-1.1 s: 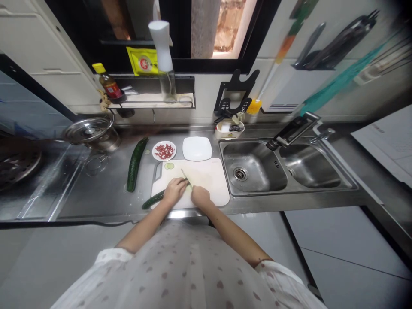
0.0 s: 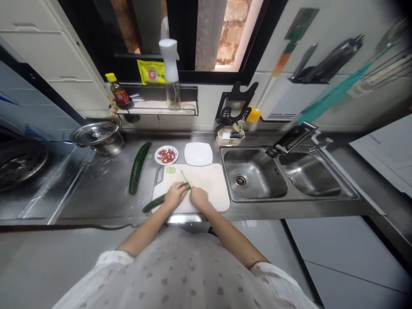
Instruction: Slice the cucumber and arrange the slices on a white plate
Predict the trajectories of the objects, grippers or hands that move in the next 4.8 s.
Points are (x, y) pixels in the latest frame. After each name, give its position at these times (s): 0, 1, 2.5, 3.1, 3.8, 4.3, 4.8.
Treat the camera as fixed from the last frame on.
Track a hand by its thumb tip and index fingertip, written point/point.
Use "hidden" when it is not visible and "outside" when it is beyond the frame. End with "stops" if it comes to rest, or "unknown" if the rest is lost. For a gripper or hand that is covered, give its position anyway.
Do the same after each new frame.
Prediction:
cleaver with black handle: (187, 180) (192, 189) (200, 192) (207, 194) stops
cucumber slice: hidden hidden (190, 184) (195, 185) (193, 181) (174, 171) (176, 170)
left hand: (186, 189)/(189, 187) (186, 190)/(190, 187) (186, 188)/(188, 184) (193, 184)/(192, 179) (191, 179)/(190, 180) (173, 171)/(172, 172) (171, 169)/(173, 170)
right hand: (194, 193)/(192, 193) (199, 200)/(197, 200) (209, 200)/(207, 199) (209, 198)/(208, 192) (214, 201)/(213, 191) stops

